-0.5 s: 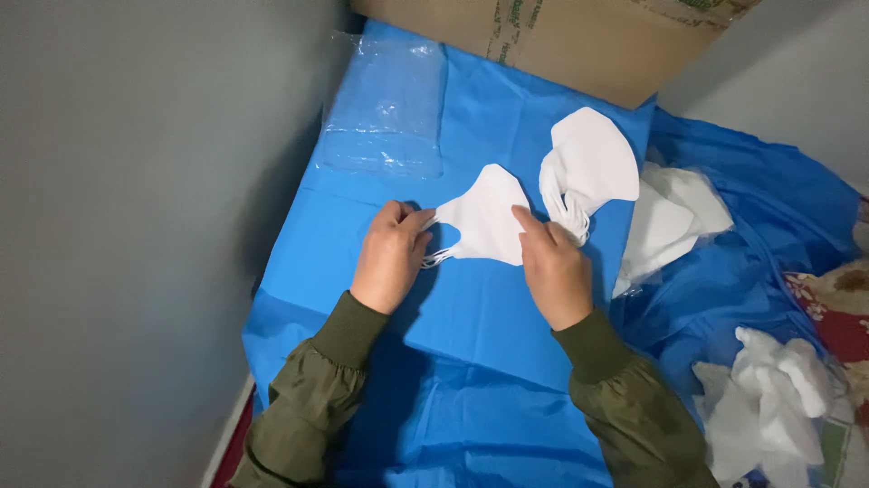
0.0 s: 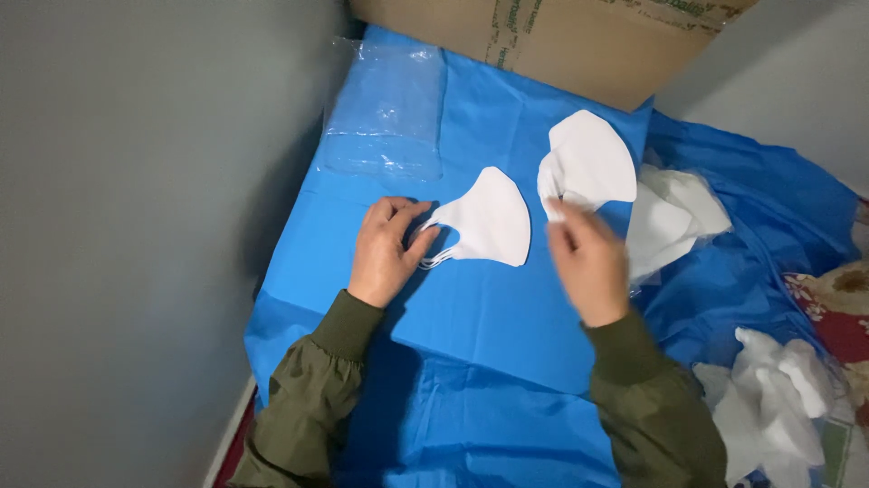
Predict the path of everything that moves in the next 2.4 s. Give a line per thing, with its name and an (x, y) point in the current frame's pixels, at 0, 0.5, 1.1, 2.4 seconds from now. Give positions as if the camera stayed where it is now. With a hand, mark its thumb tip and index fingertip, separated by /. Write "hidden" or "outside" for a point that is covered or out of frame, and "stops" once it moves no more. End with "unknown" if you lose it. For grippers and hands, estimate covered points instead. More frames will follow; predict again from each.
white face mask: (592, 160) (592, 160) (594, 161) (509, 207)
left hand: (435, 230)/(428, 207) (434, 222)/(427, 205) (432, 219)/(426, 206) (451, 224)/(449, 190)
right hand: (555, 226)/(549, 208) (602, 187)/(645, 147) (604, 189)/(633, 152) (548, 240)/(557, 200)

